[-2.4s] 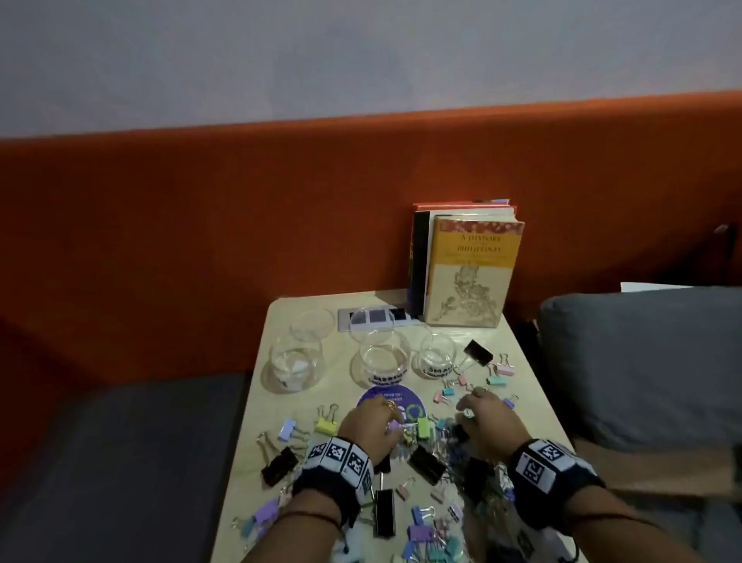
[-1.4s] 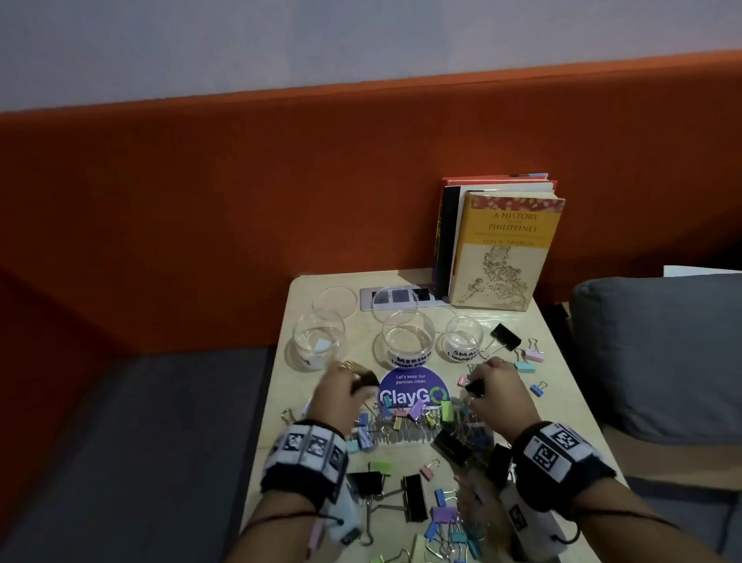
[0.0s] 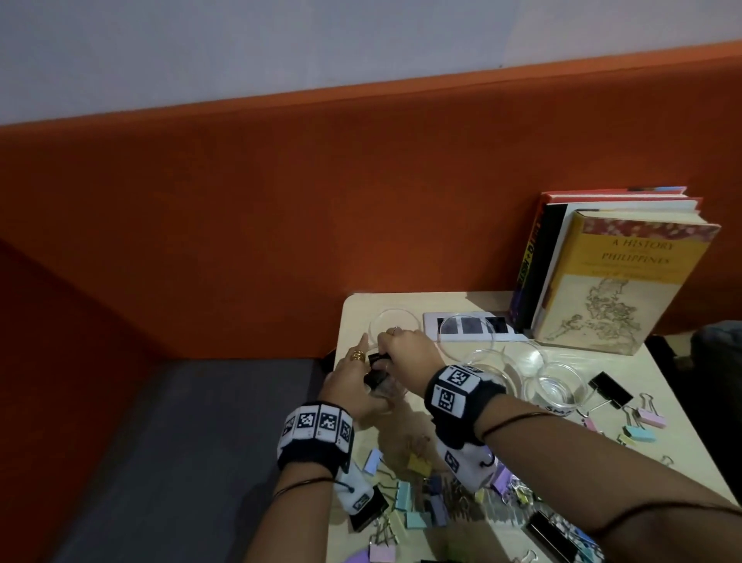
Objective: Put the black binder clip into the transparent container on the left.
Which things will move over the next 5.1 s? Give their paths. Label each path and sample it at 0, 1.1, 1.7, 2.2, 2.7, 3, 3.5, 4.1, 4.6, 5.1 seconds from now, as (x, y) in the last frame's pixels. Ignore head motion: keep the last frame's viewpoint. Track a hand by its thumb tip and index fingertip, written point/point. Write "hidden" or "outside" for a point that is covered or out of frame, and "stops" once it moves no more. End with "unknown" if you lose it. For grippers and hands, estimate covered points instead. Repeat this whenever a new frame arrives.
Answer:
black binder clip: (378, 359) (395, 376) stops
yellow binder clip: (419, 465) (419, 465) (428, 464) (473, 413) (482, 404) (487, 398) stops
purple binder clip: (502, 478) (502, 478) (502, 478) (518, 464) (534, 449) (560, 428) (544, 424) (511, 397) (487, 378) (487, 378)
small pink binder clip: hidden hidden hidden hidden (544, 436) (550, 420) (541, 397) (532, 371) (557, 393) (557, 393)
left hand: (394, 408)/(367, 336) (398, 413)/(373, 339) (425, 472)/(426, 448) (477, 419)/(480, 406) (498, 382)/(503, 366) (551, 446)/(538, 403) (528, 388)/(529, 386) (540, 365)/(536, 361) (569, 433)/(566, 411) (553, 463)/(553, 454)
right hand: (380, 360)/(385, 344) (416, 380)/(402, 371) (488, 484)/(464, 451) (487, 473)/(484, 467) (548, 432)/(542, 432) (576, 415)/(558, 405) (557, 409)/(544, 393) (561, 410)/(570, 374) (594, 443)/(583, 434) (580, 457)/(569, 441)

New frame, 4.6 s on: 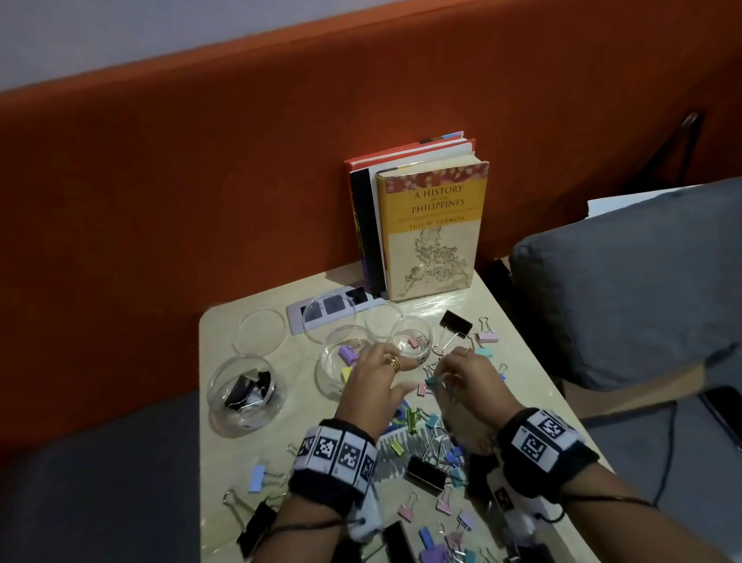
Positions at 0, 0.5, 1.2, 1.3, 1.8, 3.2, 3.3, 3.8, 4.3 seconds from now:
large black binder clip: (456, 324) (456, 324) (456, 324) (456, 324) (450, 321) (316, 329) (272, 339) (239, 376) (250, 372)
large black binder clip: (425, 475) (425, 475) (425, 475) (425, 475) (425, 475) (222, 397) (206, 399) (218, 398) (229, 383)
small teal binder clip: (431, 381) hidden hidden hidden (413, 346) stops
left hand: (416, 380)/(414, 361) (413, 410)/(415, 400) (380, 385)/(335, 324) (379, 378)/(333, 320) (385, 382)/(357, 326) (234, 404)/(220, 391) (211, 410)/(202, 394) (221, 408)/(211, 387) (226, 397)/(224, 355)
right hand: (445, 377)/(436, 373) (438, 394)/(429, 383) (431, 371)/(425, 368) (419, 349)/(419, 345) (444, 321)/(436, 310) (316, 349)/(310, 317) (276, 355)/(265, 328) (251, 368)/(228, 362) (241, 338)/(228, 332)

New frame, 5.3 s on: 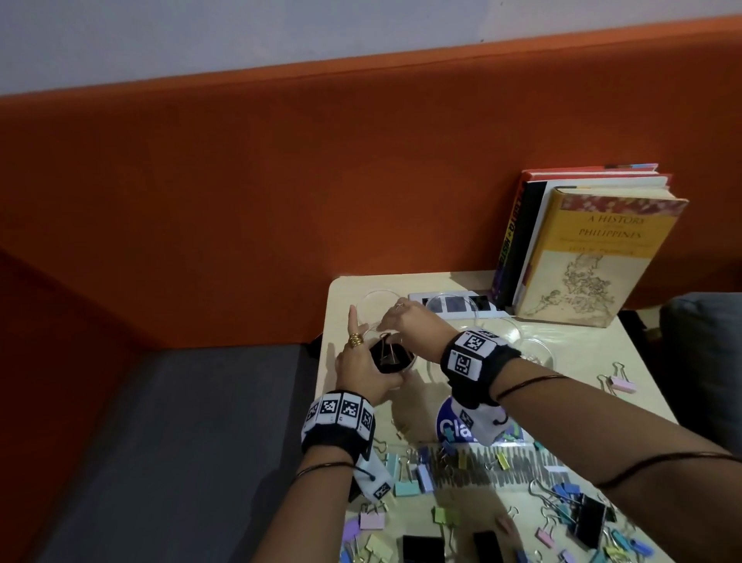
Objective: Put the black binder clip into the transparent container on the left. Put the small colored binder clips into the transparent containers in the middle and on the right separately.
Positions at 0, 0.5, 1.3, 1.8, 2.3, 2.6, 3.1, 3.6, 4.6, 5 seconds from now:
mint binder clip: (392, 465) (392, 465) (410, 449) (487, 349) hidden hidden hidden hidden hidden hidden
light blue binder clip: (424, 477) (424, 477) (424, 477) (424, 477) (424, 477) (432, 467) (409, 421) (463, 362) (481, 350) (481, 350)
left hand: (407, 378)/(374, 323) (400, 451)/(409, 425) (411, 461)/(409, 433) (492, 359)/(485, 328) (429, 456)/(435, 425) (447, 488)/(431, 448) (420, 432)/(407, 404) (473, 367)/(459, 346) (465, 359)/(458, 360) (463, 466)/(471, 444)
right hand: (391, 337)/(379, 331) (440, 443)/(424, 426) (472, 441)/(450, 428) (542, 357)/(533, 341) (505, 450)/(490, 440) (506, 459)/(490, 445) (458, 444)/(451, 441) (466, 444)/(456, 428) (540, 354)/(538, 337) (566, 439)/(550, 425)

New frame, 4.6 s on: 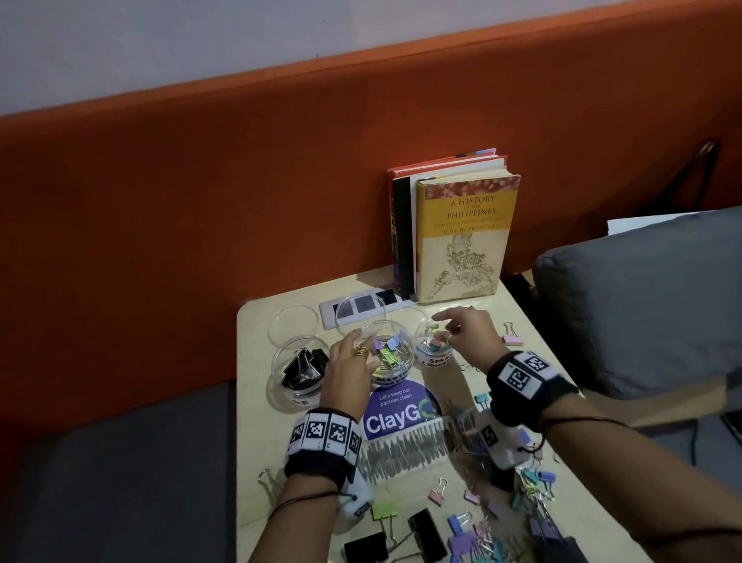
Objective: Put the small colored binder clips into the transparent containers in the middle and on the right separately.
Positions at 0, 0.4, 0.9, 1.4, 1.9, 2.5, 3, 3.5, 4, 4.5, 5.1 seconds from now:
large black binder clip: (427, 535) (427, 535) (432, 536) (333, 392) (301, 350) (307, 359) (321, 362) hidden hidden hidden hidden
large black binder clip: hidden (504, 470) (503, 472) (493, 453) (425, 402) (387, 394) (353, 359) (305, 370) (315, 370) stops
left hand: (375, 356)/(371, 357) (388, 458)/(392, 435) outside/(444, 512) (352, 397)/(330, 368) (315, 338)/(294, 344) (288, 353)/(289, 341) (291, 381)/(291, 345) (320, 393)/(289, 351) (324, 398)/(287, 349) stops
right hand: (438, 333)/(434, 318) (472, 403)/(458, 395) (504, 489)/(484, 447) (482, 472)/(472, 434) (414, 422)/(409, 386) (375, 413)/(372, 379) (339, 376)/(341, 347) (319, 384)/(313, 373) (330, 362)/(320, 357) (326, 374)/(323, 373) (328, 363)/(314, 370)

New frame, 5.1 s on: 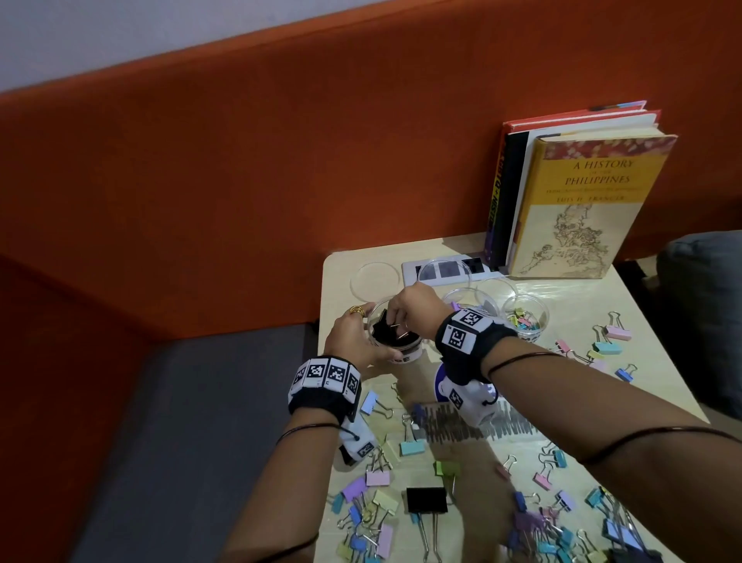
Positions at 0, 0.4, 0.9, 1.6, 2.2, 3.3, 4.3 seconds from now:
mint binder clip: (413, 446) (413, 446) (413, 446) (421, 443) (475, 311) stops
lime green binder clip: (446, 468) (446, 468) (446, 468) (467, 458) hidden hidden hidden
left hand: (404, 357)/(372, 306) (403, 360)/(372, 308) (401, 367)/(371, 302) (423, 452)/(420, 428) (480, 312)/(464, 302) (528, 516)/(526, 478) (523, 474)/(528, 453)
right hand: (409, 321)/(394, 325) (414, 326)/(400, 331) (409, 331)/(399, 329) (471, 456)/(446, 445) (493, 328)/(493, 301) (566, 434)/(549, 422) (574, 444)/(553, 432)

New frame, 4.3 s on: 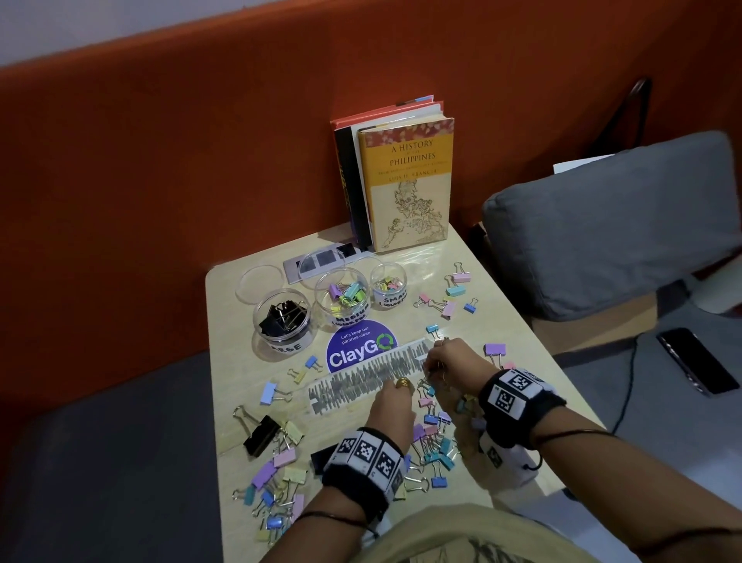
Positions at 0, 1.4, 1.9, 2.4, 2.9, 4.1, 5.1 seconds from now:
purple binder clip: (495, 349) hidden hidden hidden hidden (348, 276) (343, 295)
left hand: (407, 408)/(410, 391) (410, 376)/(400, 377) (388, 263)/(387, 258) (435, 321)/(438, 309) (437, 339)/(435, 328) (355, 310)/(312, 250) (437, 449)/(426, 413)
right hand: (440, 371)/(425, 367) (384, 265)/(393, 256) (421, 308)/(420, 293) (486, 338)/(475, 318) (493, 352)/(481, 346) (351, 267)/(348, 254) (477, 390)/(448, 372)

